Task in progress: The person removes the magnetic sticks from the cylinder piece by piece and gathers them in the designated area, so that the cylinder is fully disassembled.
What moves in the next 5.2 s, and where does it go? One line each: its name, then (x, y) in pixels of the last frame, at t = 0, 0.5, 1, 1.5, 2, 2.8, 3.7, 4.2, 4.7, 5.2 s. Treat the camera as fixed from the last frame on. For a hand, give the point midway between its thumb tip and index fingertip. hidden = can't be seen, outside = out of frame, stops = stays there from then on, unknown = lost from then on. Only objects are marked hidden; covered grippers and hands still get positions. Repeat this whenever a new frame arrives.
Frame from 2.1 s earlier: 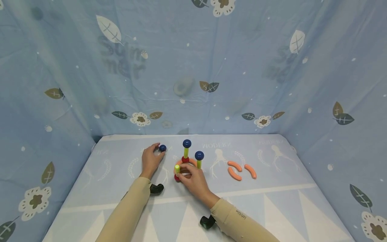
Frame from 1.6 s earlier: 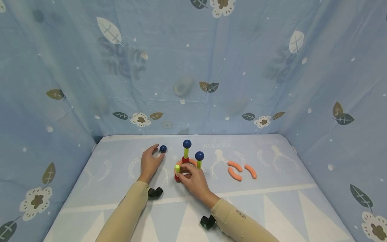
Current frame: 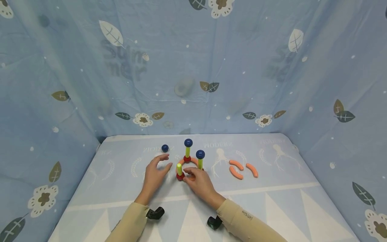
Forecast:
lime green magnetic stick: (180, 169) (180, 169) (180, 169) (180, 168) (178, 168) (177, 166) (165, 161) (158, 162) (150, 166) (148, 166)
left hand: (168, 160) (173, 166) (176, 170) (178, 171) (177, 170) (176, 168) (163, 161) (154, 164) (147, 167) (145, 166)

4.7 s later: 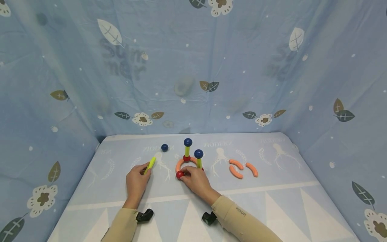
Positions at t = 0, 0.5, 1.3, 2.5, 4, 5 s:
left hand: (147, 166) (145, 166) (144, 166) (149, 163) (197, 163) (199, 163)
right hand: (178, 175) (179, 175) (179, 175) (184, 176) (200, 154) (203, 150)

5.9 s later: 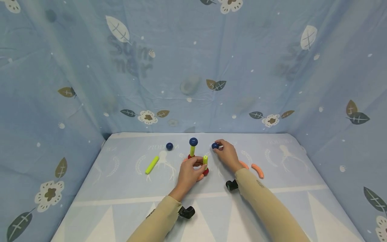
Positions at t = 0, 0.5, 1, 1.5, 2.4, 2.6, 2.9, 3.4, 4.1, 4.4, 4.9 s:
right hand: (213, 146) (214, 147) (215, 147) (215, 147) (215, 152) (215, 153) (213, 156) (208, 162) (204, 164) (204, 164) (207, 160)

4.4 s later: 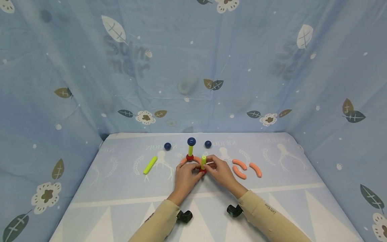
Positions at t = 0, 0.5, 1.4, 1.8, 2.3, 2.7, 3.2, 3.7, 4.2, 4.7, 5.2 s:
lime green magnetic stick: (204, 162) (206, 159) (219, 165) stops
left hand: (201, 169) (201, 169) (201, 169) (201, 170) (201, 169) (201, 169) (199, 168) (187, 157) (188, 150) stops
right hand: (201, 164) (204, 159) (217, 166) (219, 165) (220, 165) (220, 165) (219, 161) (211, 157) (199, 148) (191, 142) (189, 142)

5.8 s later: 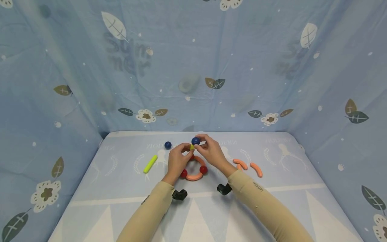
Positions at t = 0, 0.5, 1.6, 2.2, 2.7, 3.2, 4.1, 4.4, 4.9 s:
blue magnetic ball: (195, 141) (207, 143) (217, 144) stops
right hand: (193, 142) (204, 143) (215, 143) (215, 143) (216, 144) (215, 147) (199, 154) (193, 154) (189, 155)

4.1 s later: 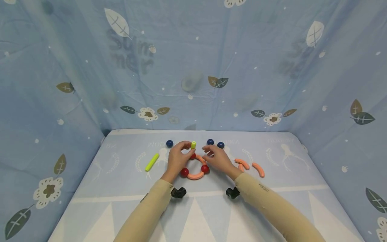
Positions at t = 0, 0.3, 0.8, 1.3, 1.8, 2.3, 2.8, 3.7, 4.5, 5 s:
lime green magnetic stick: (193, 147) (192, 147) (191, 146) (191, 146) (191, 146) (190, 145) (188, 144) (187, 143) (184, 141) (175, 148)
left hand: (192, 147) (191, 147) (190, 146) (190, 148) (190, 149) (188, 147) (187, 146) (186, 146) (183, 144) (173, 148)
right hand: (201, 153) (194, 154) (191, 155) stops

